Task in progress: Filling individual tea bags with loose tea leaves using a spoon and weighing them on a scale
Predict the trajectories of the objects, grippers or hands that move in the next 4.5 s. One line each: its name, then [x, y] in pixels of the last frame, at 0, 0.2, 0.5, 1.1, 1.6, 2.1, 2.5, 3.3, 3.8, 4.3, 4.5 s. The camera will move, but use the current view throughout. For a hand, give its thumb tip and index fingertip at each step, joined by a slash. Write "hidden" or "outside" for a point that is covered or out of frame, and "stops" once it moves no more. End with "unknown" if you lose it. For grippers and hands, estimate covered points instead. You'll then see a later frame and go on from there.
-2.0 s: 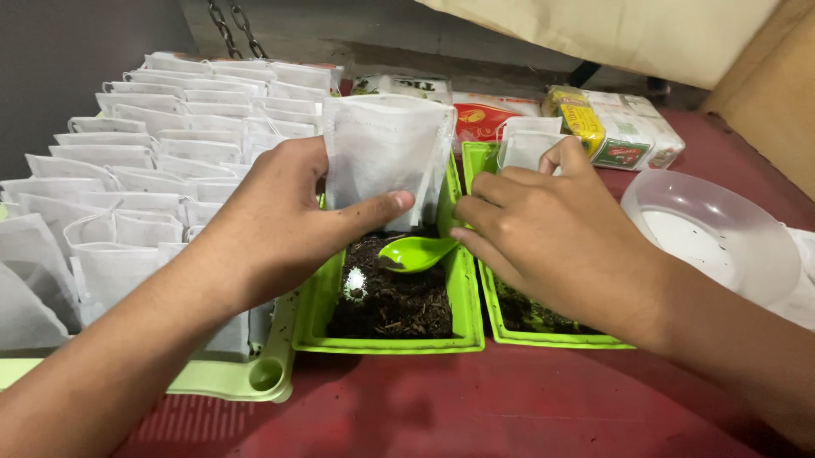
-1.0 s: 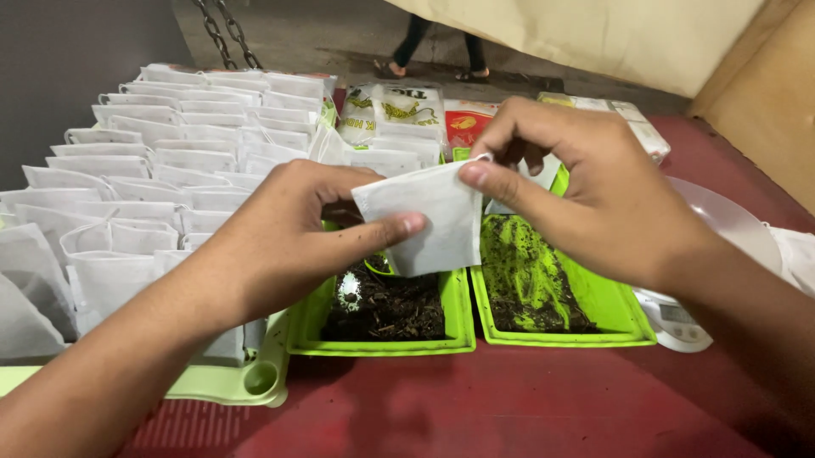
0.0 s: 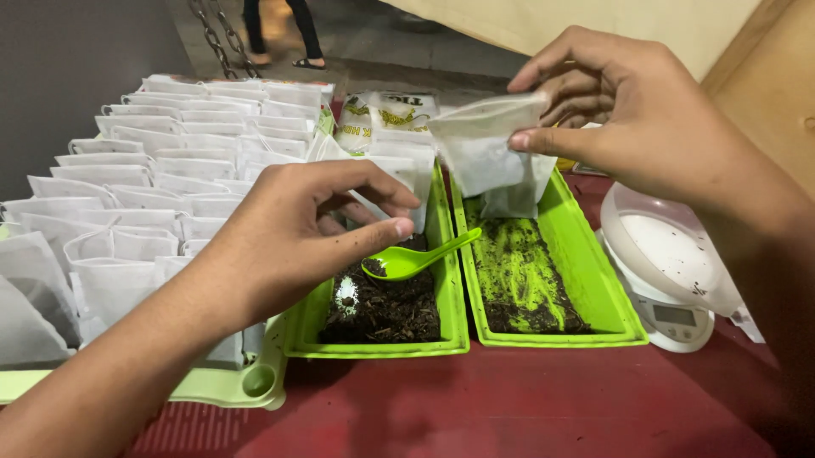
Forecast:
white drawstring tea bag: [486, 144] [499, 133] [507, 135] [516, 135] [534, 169] [519, 190] [519, 189] [518, 174] stops
white drawstring tea bag: hidden hidden hidden hidden hidden hidden hidden outside [814, 282] outside outside
left hand: [411, 226]/[412, 219] [409, 233]/[411, 234] [406, 234]/[409, 233] [398, 233]/[402, 208] [521, 173]/[517, 114] [506, 171]/[515, 164] [516, 156]/[514, 132] outside/[813, 185] outside outside outside
right hand: [513, 150]/[518, 93] [521, 137]/[534, 105] [540, 120]/[536, 105] [553, 117]/[540, 113] [582, 169]/[564, 165] [562, 183]/[574, 181] [619, 134]/[620, 135] outside outside outside outside

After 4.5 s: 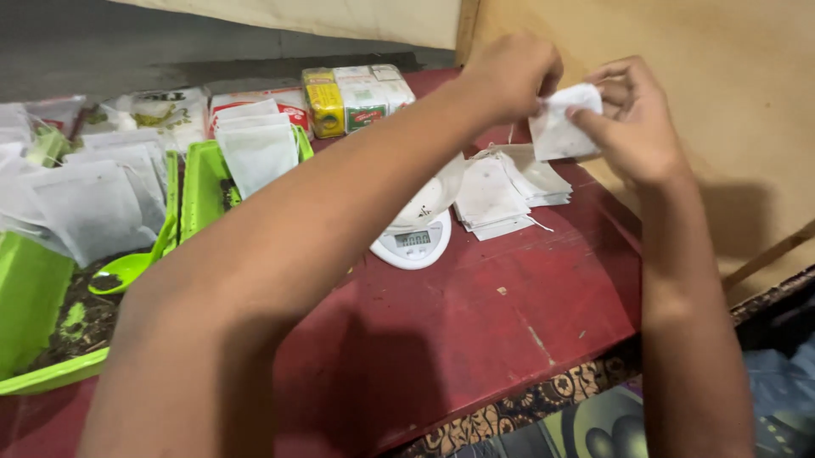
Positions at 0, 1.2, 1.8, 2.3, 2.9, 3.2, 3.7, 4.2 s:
green plastic spoon: [132, 267] [132, 267] [111, 290] [89, 282] [81, 248] [61, 259] [78, 296] [118, 271]
white drawstring tea bag: [565, 122] [92, 134] outside outside outside outside outside outside
left hand: [530, 108]/[537, 102] [56, 84]/[46, 100] outside outside outside outside outside outside
right hand: [569, 115]/[590, 83] [406, 179]/[393, 164] [130, 244]/[134, 234] [71, 313]/[146, 275] [113, 212]/[106, 195] [112, 227]/[83, 212] [129, 243]/[104, 248] [144, 229]/[138, 220]

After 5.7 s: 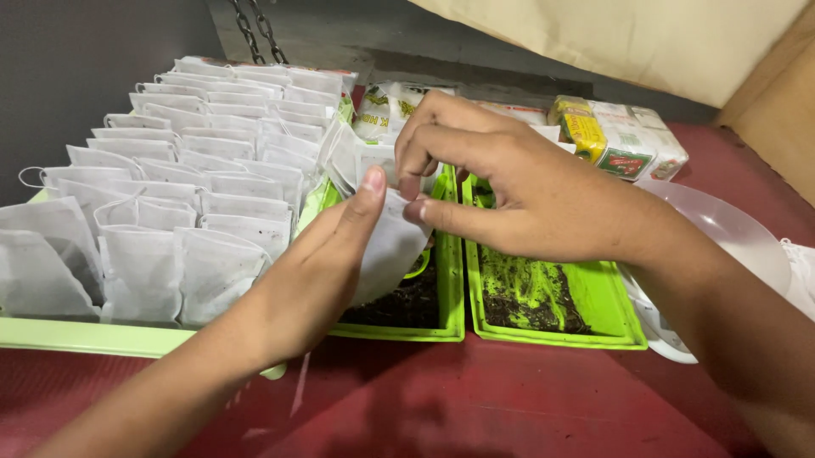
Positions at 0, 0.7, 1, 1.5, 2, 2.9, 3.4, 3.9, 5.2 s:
white drawstring tea bag: [388, 244] [394, 213] [411, 216] [427, 224] [416, 246] [420, 259] [365, 226] [395, 240] [399, 264]
left hand: [380, 173]/[436, 188] [422, 211]/[436, 206] [414, 207]/[424, 223] [409, 202]/[448, 230] [455, 267]/[424, 263] [464, 303]/[442, 245] [418, 240]/[390, 215] [428, 260]/[420, 226] [424, 282]/[417, 245]
right hand: [406, 207]/[408, 198] [427, 192]/[434, 198] [453, 186]/[436, 199] [447, 221]/[440, 206] [456, 249]/[424, 219] [457, 260]/[430, 238] [451, 184]/[451, 173] [417, 231]/[405, 224] [410, 259]/[427, 257]

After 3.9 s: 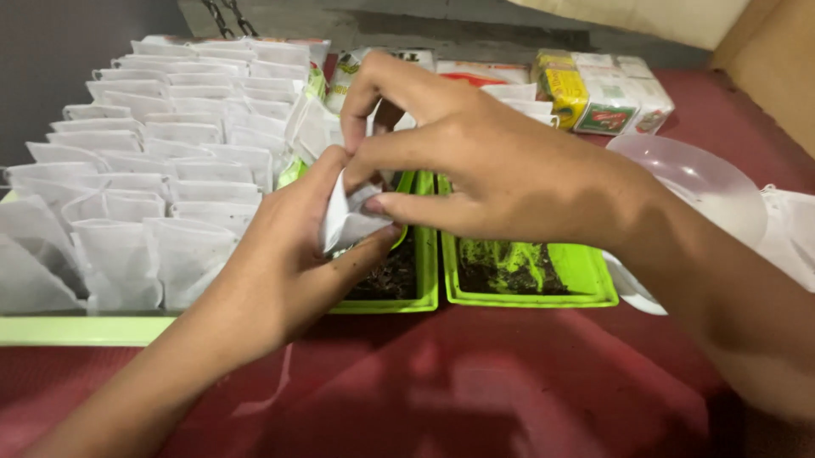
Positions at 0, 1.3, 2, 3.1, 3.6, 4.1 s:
green plastic spoon: [400, 235] hidden [390, 219] [355, 232] [377, 203] [391, 221]
white drawstring tea bag: [353, 214] [363, 236] [321, 191] [296, 165] [300, 166] [304, 171]
left hand: [391, 230]/[381, 197] [395, 251]/[383, 216] [359, 211]/[341, 192] [333, 177]/[314, 153] [334, 181]/[317, 154] [337, 184]/[323, 165]
right hand: [369, 204]/[357, 197] [366, 232]/[382, 229] [413, 180]/[418, 139] [390, 193]/[371, 200] [452, 159]/[380, 165] [411, 174]/[411, 178]

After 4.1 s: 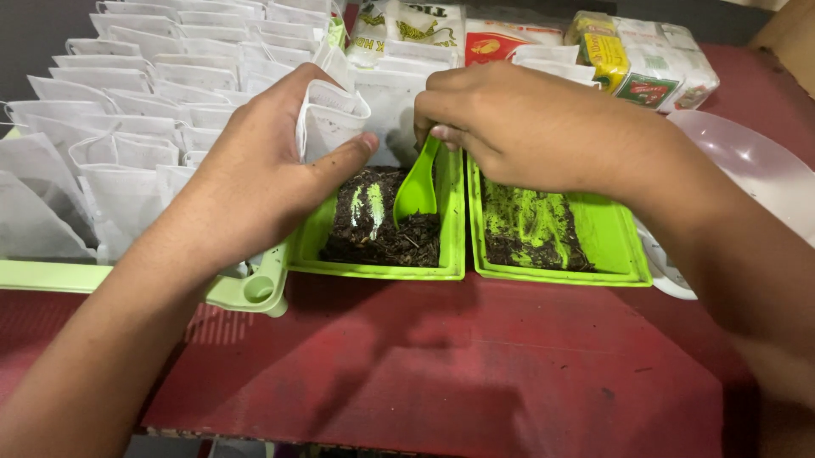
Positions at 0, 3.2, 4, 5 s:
green plastic spoon: [418, 187] hidden [415, 33] [398, 173]
white drawstring tea bag: [334, 123] [338, 158] [270, 99] [286, 115]
left hand: [369, 140]/[353, 118] [400, 144]/[396, 119] [319, 66]/[325, 51] [327, 70]/[332, 58]

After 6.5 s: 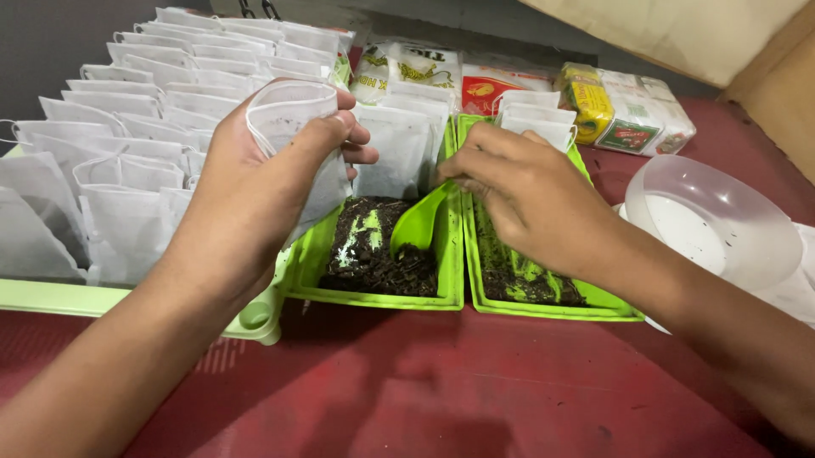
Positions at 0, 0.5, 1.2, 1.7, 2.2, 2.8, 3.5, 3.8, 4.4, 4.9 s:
green plastic spoon: [419, 220] [425, 228] [469, 147] [453, 108] [421, 133] [379, 130] [372, 145] [373, 120] [400, 169] [377, 202]
white drawstring tea bag: [302, 150] [312, 154] [335, 174] [379, 205] [379, 218] [362, 213] [353, 203] [353, 209] [324, 177] [315, 172]
left hand: [346, 115]/[349, 100] [363, 135]/[367, 120] [381, 153]/[389, 143] [421, 208]/[421, 193] [430, 223]/[425, 200] [410, 200]/[417, 177] [408, 182]/[401, 163] [399, 173]/[403, 164] [365, 146]/[366, 149] [360, 135]/[357, 135]
right hand: [485, 181]/[443, 179] [461, 179]/[453, 187] [534, 79]/[511, 91] [516, 23]/[492, 48] [483, 43]/[456, 67] [447, 63]/[415, 75] [426, 95]/[410, 111] [466, 54]/[439, 66] [441, 138]/[423, 136] [427, 173]/[408, 168]

